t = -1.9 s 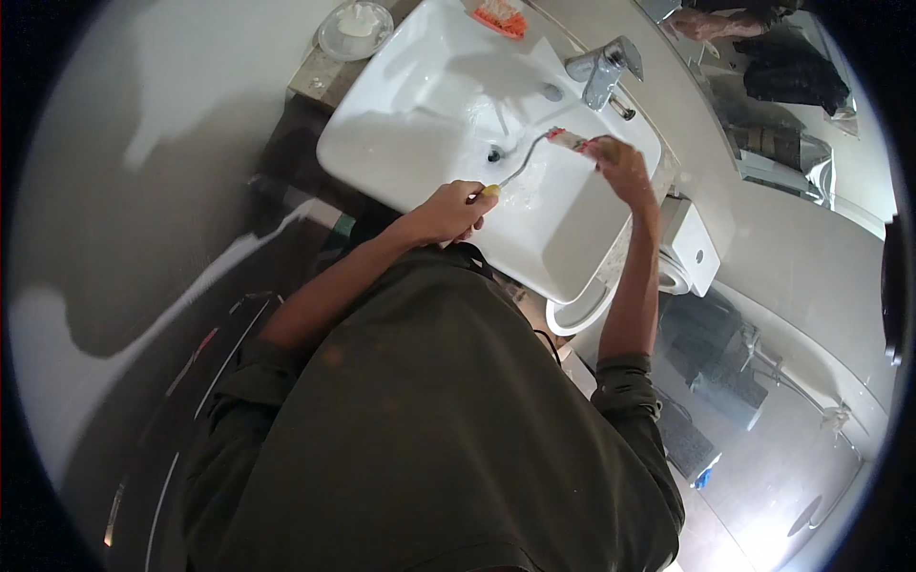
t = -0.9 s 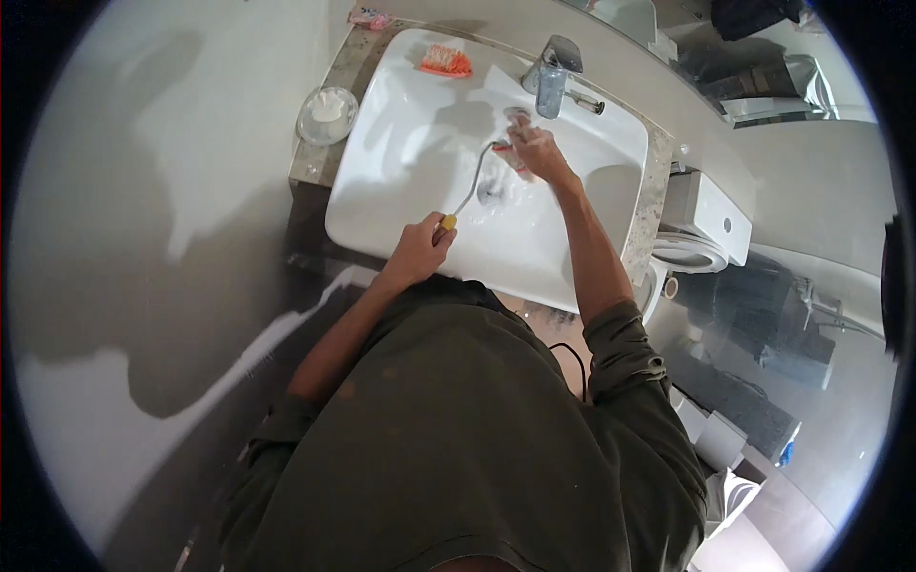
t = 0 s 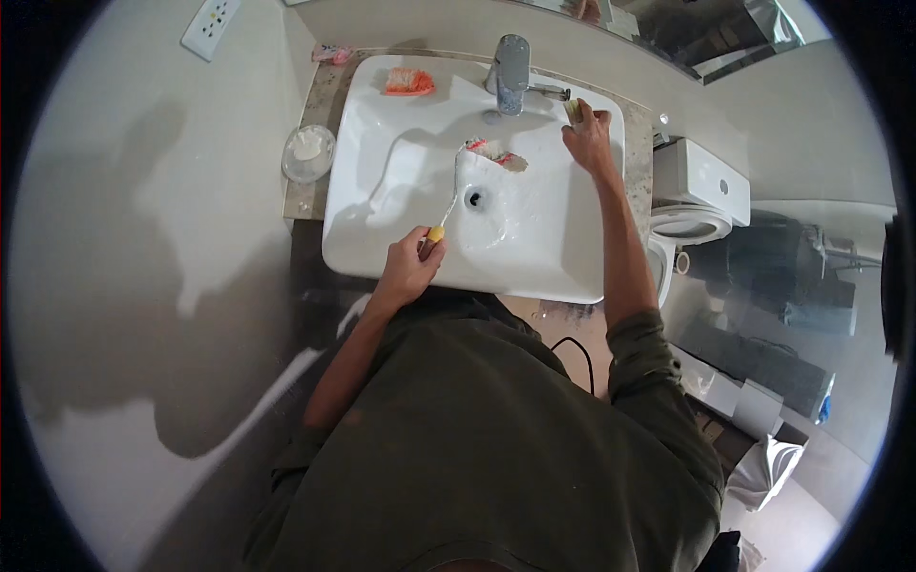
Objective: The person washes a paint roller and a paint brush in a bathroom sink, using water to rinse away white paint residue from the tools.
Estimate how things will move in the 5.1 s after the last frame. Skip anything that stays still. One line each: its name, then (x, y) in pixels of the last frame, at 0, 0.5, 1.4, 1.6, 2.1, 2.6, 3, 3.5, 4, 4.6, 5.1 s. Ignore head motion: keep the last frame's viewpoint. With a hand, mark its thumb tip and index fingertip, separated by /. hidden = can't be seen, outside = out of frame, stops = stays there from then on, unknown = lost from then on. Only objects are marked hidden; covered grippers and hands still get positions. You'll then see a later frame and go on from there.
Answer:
small paint roller with yellow and gray handle: (455, 190) (460, 188) (478, 187) (478, 184) (434, 185) (414, 189) (387, 179) (401, 180) (386, 186) (399, 195) (375, 194)
left hand: (441, 243)/(435, 240) (445, 251)/(436, 247) (467, 252)/(456, 259) (466, 243)/(454, 255) (418, 245)/(405, 257) (394, 253)/(381, 262) (381, 249)/(367, 256) (397, 241)/(387, 257) (385, 245)/(374, 262) (387, 260)/(378, 274) (373, 251)/(365, 267)
right hand: (563, 125)/(577, 96) (513, 166)/(516, 137) (486, 151)/(486, 153) (482, 182)/(477, 163) (447, 190)/(442, 150) (429, 203)/(419, 161) (440, 173)/(441, 139) (457, 176)/(449, 147) (443, 185)/(426, 164) (441, 185)/(437, 144) (427, 208)/(412, 176)

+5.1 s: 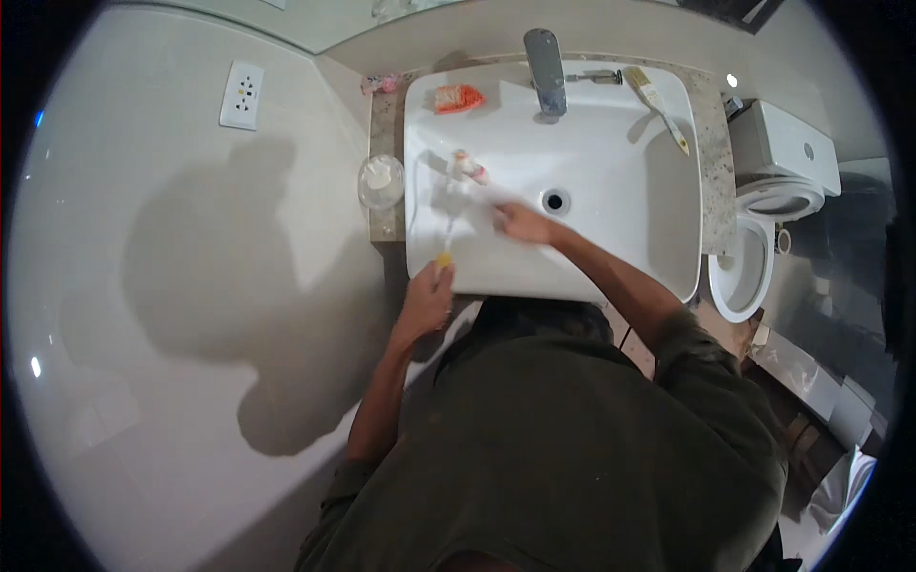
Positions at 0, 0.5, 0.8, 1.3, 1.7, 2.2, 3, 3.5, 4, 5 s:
small paint roller with yellow and gray handle: (452, 209) (456, 191) (482, 206) (431, 210) (430, 207) (448, 199) (435, 201) (450, 190) (447, 196) (438, 210)
flat paint brush with pale handle: (657, 104) (657, 104) (671, 100) (703, 176) (679, 176) (633, 108) (571, 169) (571, 148) (626, 118) (667, 143)
left hand: (455, 265)/(450, 280) (451, 262)/(446, 279) (479, 278)/(476, 293) (449, 280)/(455, 296) (440, 277)/(448, 290) (461, 269)/(470, 283) (445, 262)/(450, 280) (462, 254)/(469, 267) (461, 259)/(468, 271) (457, 273)/(465, 286)
right hand: (509, 215)/(491, 184) (605, 156)/(602, 138) (676, 110)/(676, 87) (675, 177)/(683, 174) (675, 192)/(682, 191) (599, 121)/(623, 107) (561, 155)/(571, 144) (567, 146)/(563, 146) (593, 94)/(592, 65) (638, 142)/(634, 136)

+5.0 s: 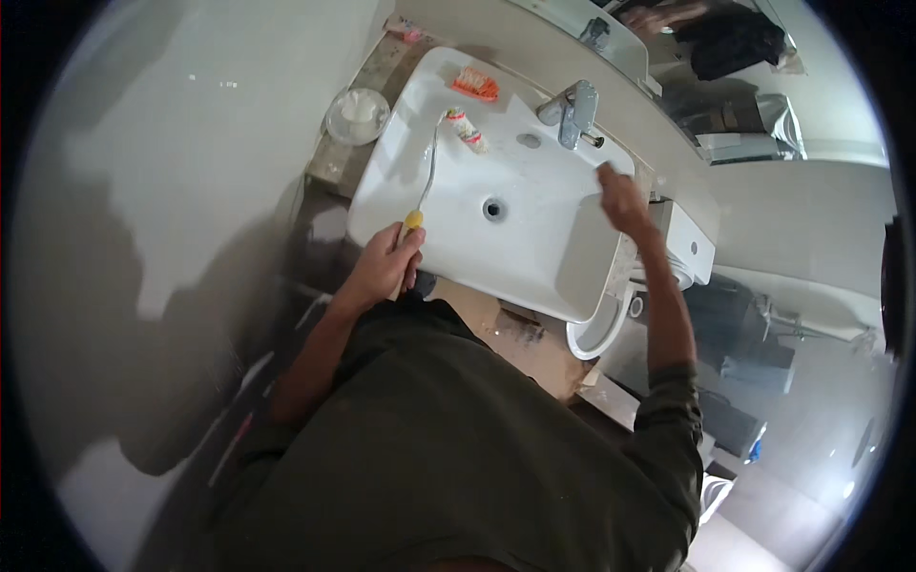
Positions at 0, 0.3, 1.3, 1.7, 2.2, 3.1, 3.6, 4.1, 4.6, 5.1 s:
small paint roller with yellow and gray handle: (432, 162) (419, 159) (460, 175) (454, 177) (428, 177) (534, 169) (629, 240) (670, 401) (620, 412) (605, 404)
flat paint brush with pale handle: (621, 196) hidden hidden (719, 229) (606, 264) (581, 273) (628, 352) (652, 412) (605, 421) (596, 415)
left hand: (426, 231)/(422, 248) (422, 243)/(417, 262) (434, 247)/(426, 266) (439, 247)/(431, 265) (427, 248)/(423, 266) (485, 237)/(472, 237) (586, 294)/(589, 283) (658, 388)/(664, 376) (667, 276)/(676, 263) (562, 109)/(542, 82)
right hand: (601, 186)/(599, 181) (583, 215)/(581, 210) (612, 233)/(605, 226) (712, 179)/(707, 198) (646, 223)/(642, 235) (565, 256)/(573, 236) (640, 317)/(633, 314) (671, 401)/(670, 397) (627, 410)/(623, 407) (611, 398)/(607, 403)

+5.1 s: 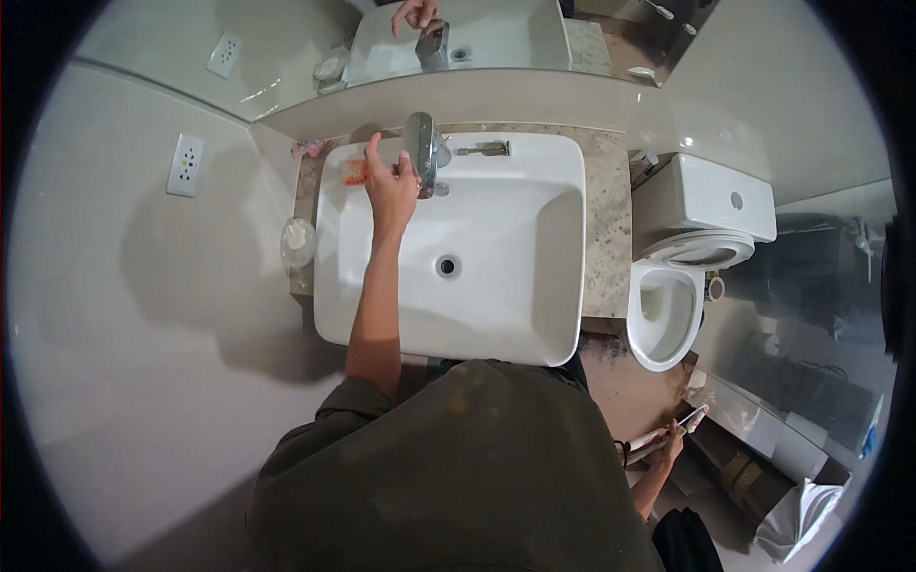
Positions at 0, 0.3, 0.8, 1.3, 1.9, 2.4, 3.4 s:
small paint roller with yellow and gray handle: (668, 429) (681, 429) (660, 436) (653, 440) (651, 447) (595, 474) (515, 515)
flat paint brush with pale handle: (658, 443) (668, 447) (651, 452) (647, 456) (640, 473) (583, 471) (520, 494)
left hand: (406, 154)/(381, 140) (395, 174)/(385, 164) (433, 195)/(432, 206) (446, 207)/(441, 218) (401, 148)/(404, 161) (524, 101)/(517, 93) (704, 419)/(705, 415)
right hand: (676, 420)/(672, 426) (687, 418)/(683, 423) (660, 426)/(658, 429) (653, 434)/(651, 438) (652, 443)/(648, 448) (597, 474)/(594, 476) (521, 518)/(517, 512)

